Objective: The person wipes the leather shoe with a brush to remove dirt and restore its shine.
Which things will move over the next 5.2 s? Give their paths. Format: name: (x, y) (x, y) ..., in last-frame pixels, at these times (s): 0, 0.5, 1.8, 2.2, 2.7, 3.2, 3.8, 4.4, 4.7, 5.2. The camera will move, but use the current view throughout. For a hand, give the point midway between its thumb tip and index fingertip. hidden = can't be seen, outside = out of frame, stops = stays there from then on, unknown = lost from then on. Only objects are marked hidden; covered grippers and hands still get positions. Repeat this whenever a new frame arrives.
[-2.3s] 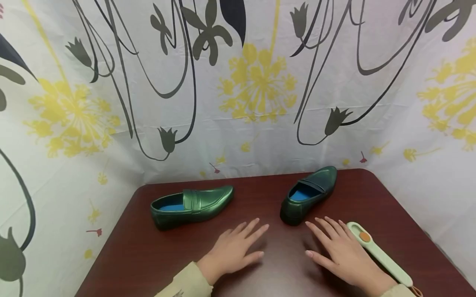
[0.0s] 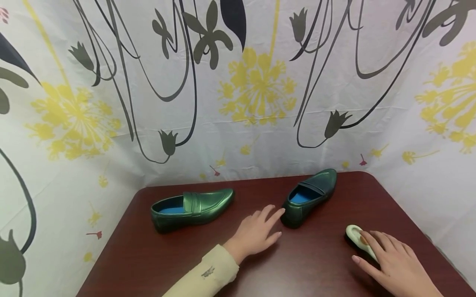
green leather loafer: (309, 196) (309, 196) (311, 196) (310, 195) (311, 197) (307, 200) (298, 209) (286, 214) (279, 214) (272, 213)
pale green shoe brush with orange button: (373, 252) (373, 252) (376, 253) (376, 252) (374, 251) (368, 250) (349, 246) (335, 246) (328, 244) (319, 242)
left hand: (287, 221) (292, 216) (300, 212) (300, 212) (300, 213) (293, 217) (279, 225) (261, 227) (253, 225) (247, 225)
right hand: (361, 247) (366, 246) (376, 257) (379, 260) (377, 259) (369, 254) (350, 250) (336, 246) (328, 244) (318, 241)

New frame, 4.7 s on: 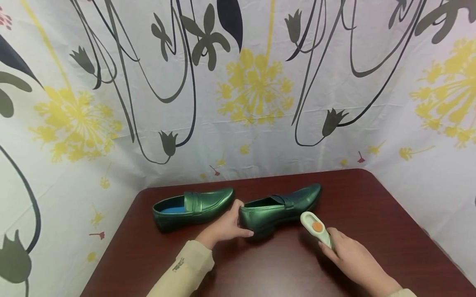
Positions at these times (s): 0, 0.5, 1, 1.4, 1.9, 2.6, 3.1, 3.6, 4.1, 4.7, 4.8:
green leather loafer: (278, 211) (271, 211) (270, 212) (270, 214) (269, 212) (269, 206) stops
pale green shoe brush with orange button: (326, 239) (317, 237) (309, 237) (302, 236) (291, 230) (284, 223) (280, 222) (264, 219) (250, 217) stops
left hand: (253, 222) (247, 222) (244, 223) (244, 223) (242, 214) (242, 210) (241, 210) (242, 211) (245, 208) stops
right hand: (327, 239) (317, 237) (310, 237) (303, 236) (292, 231) (286, 225) (281, 224) (265, 221) (254, 219) stops

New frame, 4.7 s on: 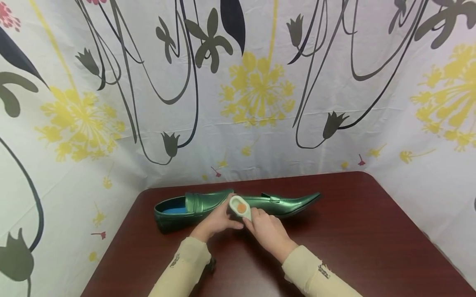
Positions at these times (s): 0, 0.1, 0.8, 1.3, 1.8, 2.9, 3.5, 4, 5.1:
pale green shoe brush with orange button: (248, 217) (249, 218) (256, 218) (263, 217) (273, 217) (286, 219) (299, 218) (306, 216) (327, 208)
right hand: (253, 218) (253, 218) (260, 218) (268, 219) (278, 219) (289, 221) (301, 220) (306, 216) (328, 208)

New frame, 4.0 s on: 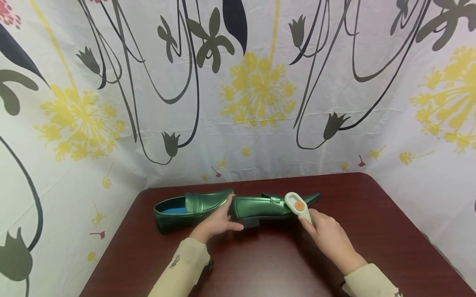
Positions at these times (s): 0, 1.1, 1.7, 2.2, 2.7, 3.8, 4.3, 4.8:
pale green shoe brush with orange button: (306, 217) (328, 209) (332, 207) (332, 206) (328, 208) (315, 213) (307, 216) (298, 217)
right hand: (307, 217) (328, 209) (333, 208) (332, 207) (327, 208) (314, 213) (307, 215) (299, 218)

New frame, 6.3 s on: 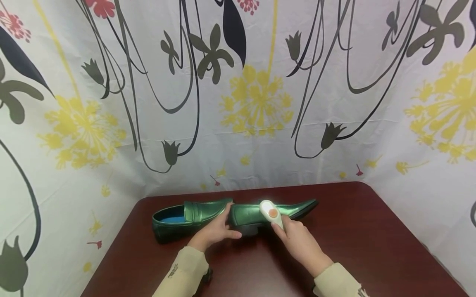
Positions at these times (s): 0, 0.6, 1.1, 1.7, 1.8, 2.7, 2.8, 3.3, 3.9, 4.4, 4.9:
pale green shoe brush with orange button: (279, 224) (269, 224) (257, 226) (248, 228) (247, 228) (247, 230) (247, 230) (250, 231) (254, 231) (259, 231) (266, 231)
right hand: (279, 225) (271, 226) (260, 228) (251, 230) (250, 230) (251, 232) (252, 232) (254, 233) (258, 233) (263, 235) (271, 234)

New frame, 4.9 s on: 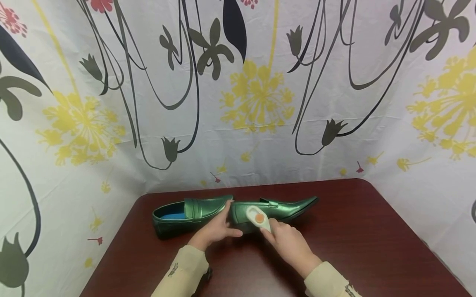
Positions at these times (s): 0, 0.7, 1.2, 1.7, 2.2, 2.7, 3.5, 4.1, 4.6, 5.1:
pale green shoe brush with orange button: (266, 228) (278, 225) (284, 224) (291, 222) (297, 222) (304, 220) (313, 218) (322, 214) (324, 213) (327, 209)
right hand: (271, 231) (282, 229) (287, 228) (293, 225) (299, 224) (305, 221) (315, 219) (324, 215) (326, 213) (329, 210)

